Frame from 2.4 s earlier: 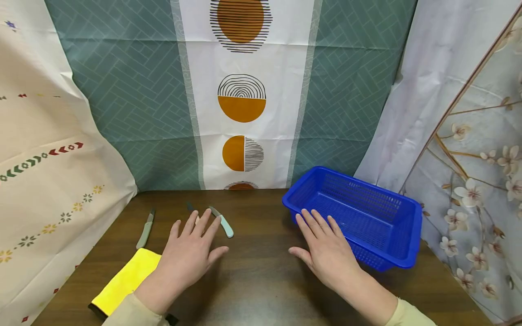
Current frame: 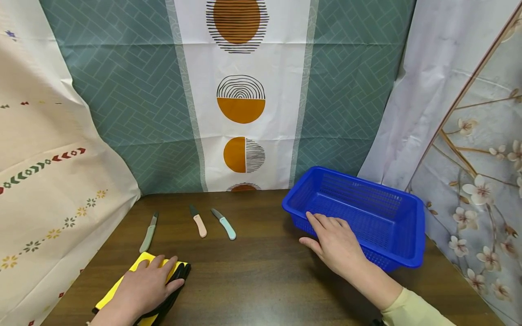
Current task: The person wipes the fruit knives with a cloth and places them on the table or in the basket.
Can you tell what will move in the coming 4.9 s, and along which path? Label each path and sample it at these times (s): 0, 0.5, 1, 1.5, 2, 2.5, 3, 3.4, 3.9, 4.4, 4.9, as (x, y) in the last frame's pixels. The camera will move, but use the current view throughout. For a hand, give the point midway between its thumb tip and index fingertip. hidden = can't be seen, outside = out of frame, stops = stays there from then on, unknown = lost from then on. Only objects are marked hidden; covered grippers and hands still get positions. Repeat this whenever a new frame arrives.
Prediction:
blue plastic basket: (357, 216) (354, 213) (351, 208) stops
yellow and black cloth: (140, 286) (141, 286) (143, 286) (149, 284) (161, 279) (169, 277) (171, 277) (170, 277) (168, 278) (163, 278) (157, 271)
left hand: (178, 274) (179, 275) (181, 274) (187, 273) (200, 267) (206, 265) (205, 262) (206, 269) (202, 268) (197, 267) (193, 281)
right hand: (302, 228) (304, 224) (310, 224) (317, 228) (323, 232) (325, 231) (322, 227) (305, 222) (274, 224) (253, 234) (246, 234)

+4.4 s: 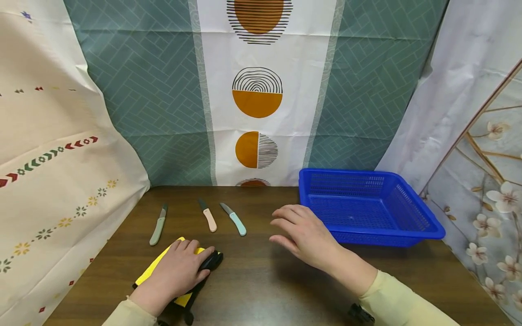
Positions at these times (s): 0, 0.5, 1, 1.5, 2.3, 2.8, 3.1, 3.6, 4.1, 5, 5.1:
yellow and black cloth: (177, 273) (171, 266) (172, 270) (173, 269) (169, 271) (168, 268) (167, 266) (168, 266) (168, 261) (185, 240) (189, 238)
light blue fruit knife: (235, 218) (235, 218) (235, 218) (235, 218) (233, 216) (231, 216) (232, 217) (238, 220) (247, 222) (258, 215) (261, 215)
left hand: (209, 263) (205, 276) (202, 250) (201, 258) (199, 263) (194, 260) (194, 260) (192, 258) (192, 252) (205, 231) (208, 229)
right hand: (268, 233) (260, 232) (252, 229) (242, 229) (234, 226) (232, 225) (235, 224) (240, 225) (248, 229) (259, 219) (261, 218)

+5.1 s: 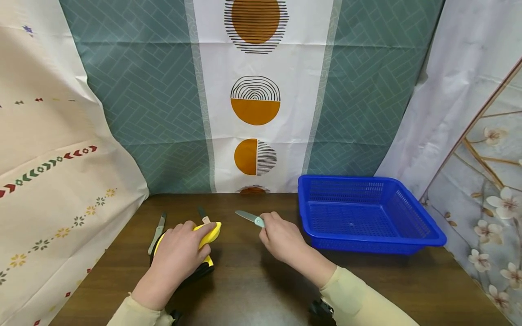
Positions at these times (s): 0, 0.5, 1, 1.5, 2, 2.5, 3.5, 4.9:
yellow and black cloth: (187, 246) (212, 232) (230, 227) (246, 226) (246, 226) (242, 224) (230, 221) (242, 225)
light blue fruit knife: (259, 222) (273, 221) (283, 220) (286, 220) stops
left hand: (206, 237) (229, 223) (248, 219) (266, 223) (268, 224) (263, 220) (250, 212) (263, 218)
right hand: (260, 226) (274, 224) (283, 222) stops

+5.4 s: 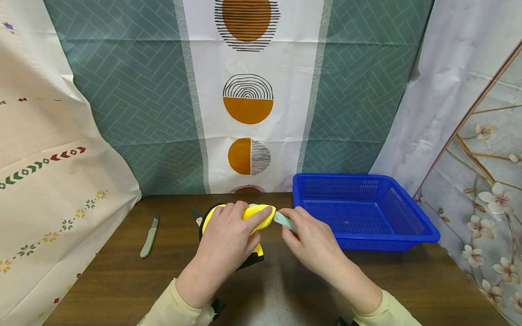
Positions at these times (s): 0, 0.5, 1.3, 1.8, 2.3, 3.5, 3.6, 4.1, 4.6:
yellow and black cloth: (238, 227) (240, 228) (234, 226) (230, 223) (225, 222) (217, 219) stops
left hand: (260, 221) (261, 223) (256, 218) (252, 216) (247, 213) (238, 210) stops

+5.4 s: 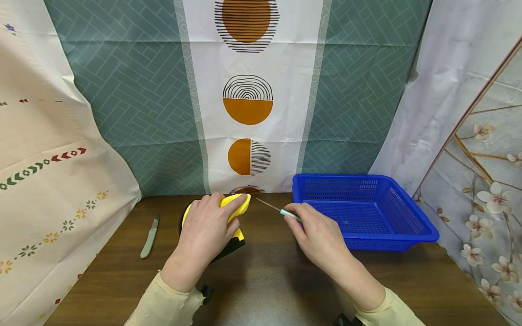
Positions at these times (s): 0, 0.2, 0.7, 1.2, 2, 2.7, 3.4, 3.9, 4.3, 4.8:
yellow and black cloth: (217, 218) (217, 218) (219, 219) (225, 220) (239, 227) (242, 228) (238, 225) (233, 222) (229, 221) (223, 219)
left hand: (237, 208) (237, 209) (240, 209) (246, 211) (261, 222) (265, 223) (260, 219) (255, 214) (250, 213) (243, 210)

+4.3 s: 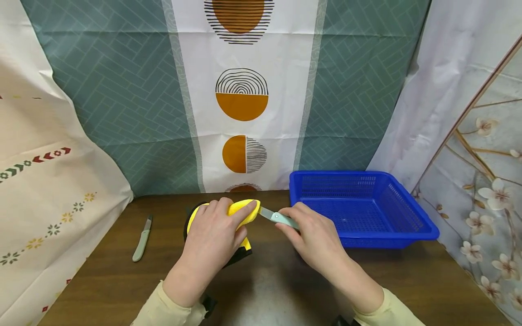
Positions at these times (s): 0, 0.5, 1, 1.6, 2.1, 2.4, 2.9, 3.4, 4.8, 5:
yellow and black cloth: (223, 224) (217, 221) (213, 218) (214, 219) (213, 220) (212, 220) (206, 227) (199, 233) (182, 236) (182, 235)
light blue fruit knife: (279, 218) (278, 219) (282, 213) (305, 211) (318, 203) (320, 203) (318, 209) (315, 212) (312, 218) (312, 219)
left hand: (245, 215) (238, 211) (233, 209) (234, 210) (233, 210) (232, 210) (228, 217) (221, 223) (204, 225) (203, 224)
right hand: (276, 223) (274, 223) (279, 218) (302, 213) (318, 206) (320, 207) (318, 215) (316, 218) (311, 226) (311, 227)

